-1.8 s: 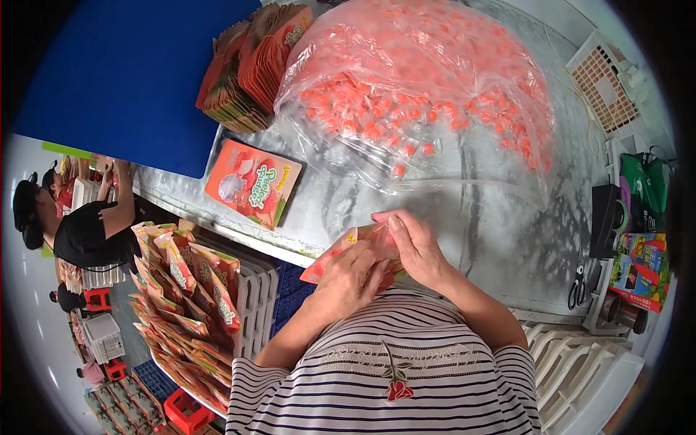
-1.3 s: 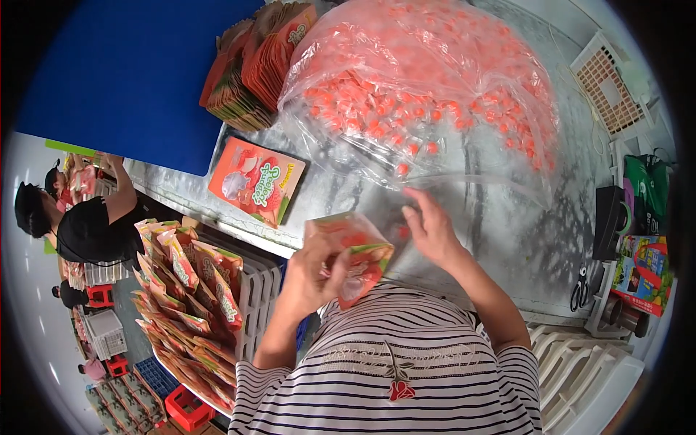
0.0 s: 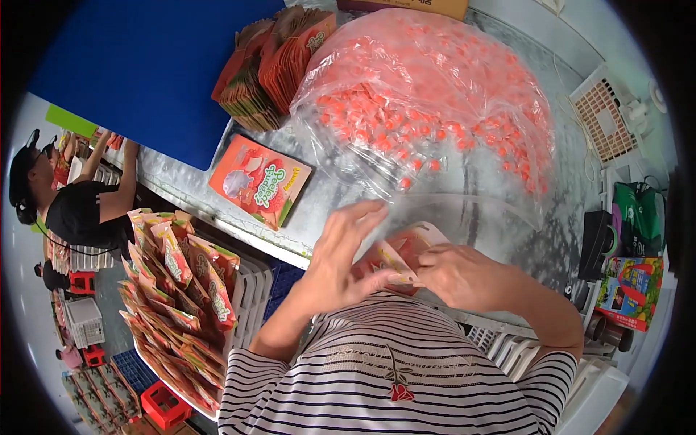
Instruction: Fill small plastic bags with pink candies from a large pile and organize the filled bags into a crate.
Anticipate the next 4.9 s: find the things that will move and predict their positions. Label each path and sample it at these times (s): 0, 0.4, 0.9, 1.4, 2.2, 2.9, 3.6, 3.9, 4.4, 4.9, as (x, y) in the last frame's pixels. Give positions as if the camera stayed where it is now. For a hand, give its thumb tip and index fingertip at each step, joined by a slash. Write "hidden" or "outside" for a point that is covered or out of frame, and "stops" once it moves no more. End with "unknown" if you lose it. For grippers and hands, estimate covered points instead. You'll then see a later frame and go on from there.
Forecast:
red Peeled Fudge pouch: (400, 259) (425, 282) (424, 275) (397, 267) (394, 269) (394, 261) (282, 297) (184, 359) (189, 394) (181, 401)
left hand: (395, 263)/(387, 215) (424, 276)/(438, 257) (418, 272)/(430, 249) (376, 231)/(396, 229) (395, 246)/(401, 228) (360, 231)/(368, 234) (336, 285)/(270, 265) (216, 339)/(169, 343) (211, 404)/(196, 402) (191, 374)/(168, 372)
right hand: (433, 287)/(430, 285) (435, 301)/(440, 286) (440, 285)/(446, 277) (435, 228)/(430, 230) (428, 238)/(424, 231) (412, 231)/(404, 225) (315, 296)/(306, 291) (301, 335)/(288, 329) (310, 301)/(304, 296) (328, 292)/(322, 286)

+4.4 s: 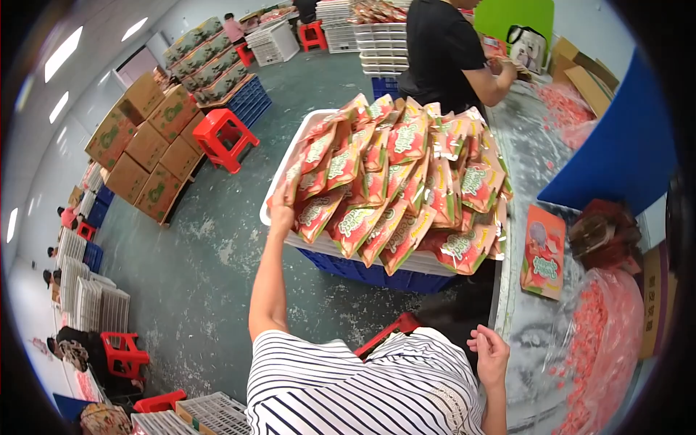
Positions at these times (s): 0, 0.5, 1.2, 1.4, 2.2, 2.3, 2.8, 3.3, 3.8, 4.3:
red Peeled Fudge pouch: (288, 183) (305, 184) hidden hidden hidden hidden hidden hidden hidden hidden
red Peeled Fudge pouch: (544, 252) (544, 252) (546, 253) (541, 298) (526, 375) (523, 377) (524, 360) (517, 352) stops
left hand: (275, 208)/(274, 188) (346, 200)/(345, 169) (523, 284)/(535, 276) (517, 329)/(532, 323) (514, 373)/(532, 378) (513, 373)/(530, 377) (497, 382)/(508, 380) (490, 381)/(499, 381) stops
right hand: (478, 335)/(475, 326) (481, 345)/(479, 337) (500, 381)/(498, 374) (514, 364)/(510, 359) (517, 383)/(508, 393) (515, 383)/(503, 395) (501, 389)/(502, 389) (495, 383)/(497, 383) (493, 383)/(495, 380) (508, 387)/(510, 381)

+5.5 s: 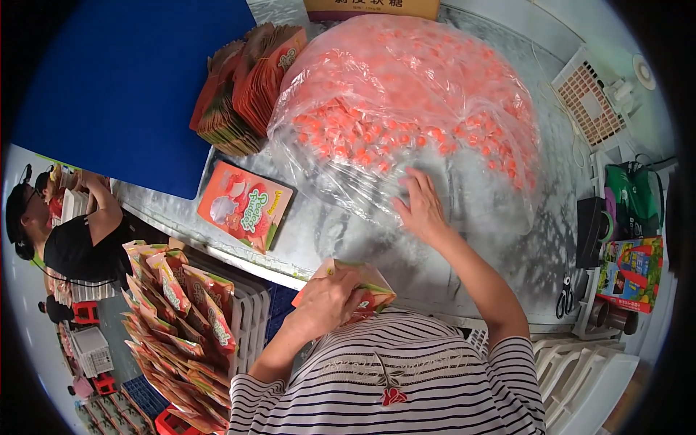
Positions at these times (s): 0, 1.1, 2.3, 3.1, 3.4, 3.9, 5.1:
red Peeled Fudge pouch: (350, 289) (350, 291) (355, 296) (361, 281) (364, 279) (351, 279) (352, 279)
handful of pink candies: hidden (400, 184) (394, 233) (390, 250) (396, 249) hidden hidden
left hand: (359, 295)/(357, 282) (359, 294)/(355, 283) (358, 293)/(355, 280) (385, 295)/(393, 283) (381, 291)/(389, 275) (384, 297)/(381, 293) (363, 285)/(362, 279)
right hand: (394, 201)/(401, 181) (400, 191)/(403, 167) (390, 250)/(384, 230) (383, 252)/(391, 240) (396, 242)/(389, 241) (387, 280)/(381, 281) (402, 176)/(405, 156)

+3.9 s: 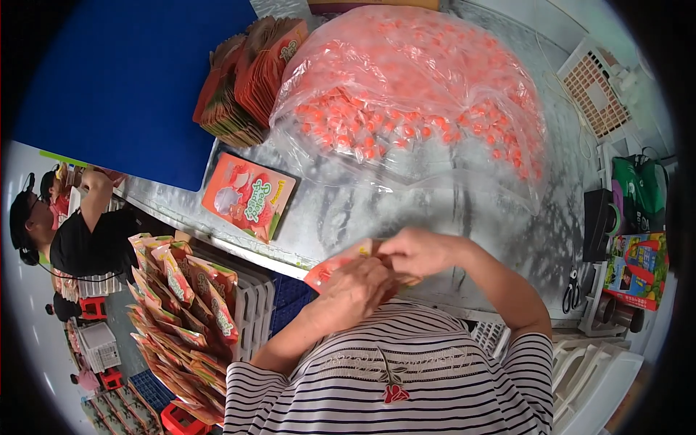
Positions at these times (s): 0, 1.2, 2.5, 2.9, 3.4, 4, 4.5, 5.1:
handful of pink candies: hidden hidden (414, 197) (397, 208) (400, 238) (381, 240) hidden hidden
left hand: (386, 286)/(383, 282) (366, 274)/(365, 268) (365, 275)/(366, 266) (365, 277)/(364, 269) (380, 279)/(380, 270) (374, 275)/(376, 263) (388, 290)/(391, 284) (364, 276)/(365, 265)
right hand: (390, 269)/(384, 271) (405, 164)/(408, 144) (422, 208)/(432, 167) (390, 224)/(387, 208) (392, 235)/(390, 233) (383, 236)/(375, 232) (394, 270)/(379, 269) (426, 141)/(444, 120)

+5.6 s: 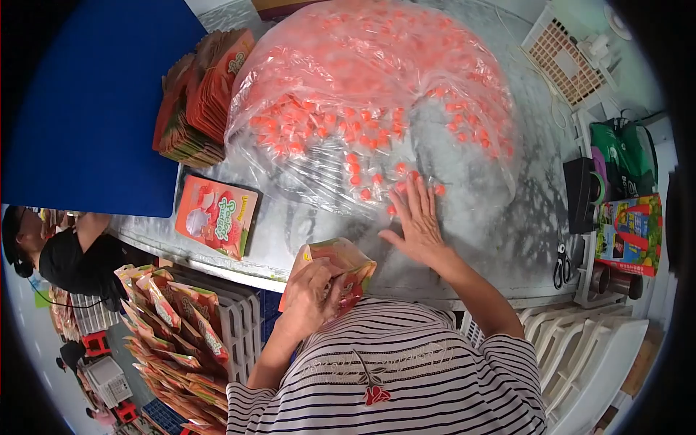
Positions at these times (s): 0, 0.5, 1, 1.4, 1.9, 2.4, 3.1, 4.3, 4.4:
handful of pink candies: (407, 185) (403, 187) (420, 213) (419, 214) (416, 220) (441, 226) (370, 252) hidden hidden
left hand: (340, 281)/(340, 271) (343, 283)/(340, 277) (339, 280)/(339, 272) (339, 285)/(337, 279) (340, 282)/(339, 276) (355, 284)/(354, 276) (365, 287)/(364, 279) (337, 283)/(331, 276) (341, 284)/(337, 276)
right hand: (384, 229)/(392, 190) (405, 195)/(404, 163) (408, 224)/(415, 196) (400, 230)/(399, 212) (406, 226)/(418, 193) (424, 231)/(424, 220) (374, 256)/(366, 245) (356, 230)/(362, 217) (349, 236)/(355, 219)

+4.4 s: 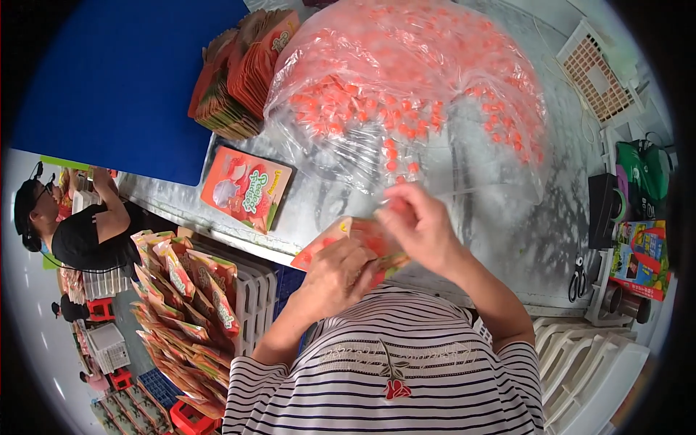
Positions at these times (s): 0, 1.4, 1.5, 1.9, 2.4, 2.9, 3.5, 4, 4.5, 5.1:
red Peeled Fudge pouch: (353, 250) (415, 272) (415, 271) (403, 264) (398, 251) (396, 251) (399, 255) (401, 243) (321, 202) (118, 364)
left hand: (370, 265)/(368, 256) (412, 263)/(427, 241) (412, 259)/(423, 233) (395, 245)/(413, 243) (363, 217)/(385, 221) (380, 229)/(384, 226) (386, 231)/(391, 225) (370, 218)/(379, 226) (369, 248)/(293, 215) (142, 370)/(120, 372)
right hand: (385, 218)/(391, 202) (437, 299)/(446, 281) (427, 287)/(440, 272) (424, 258)/(438, 251) (422, 230)/(424, 213) (425, 223)/(420, 218) (415, 232)/(408, 224) (436, 224)/(436, 226) (360, 210)/(359, 198) (232, 309)/(216, 306)

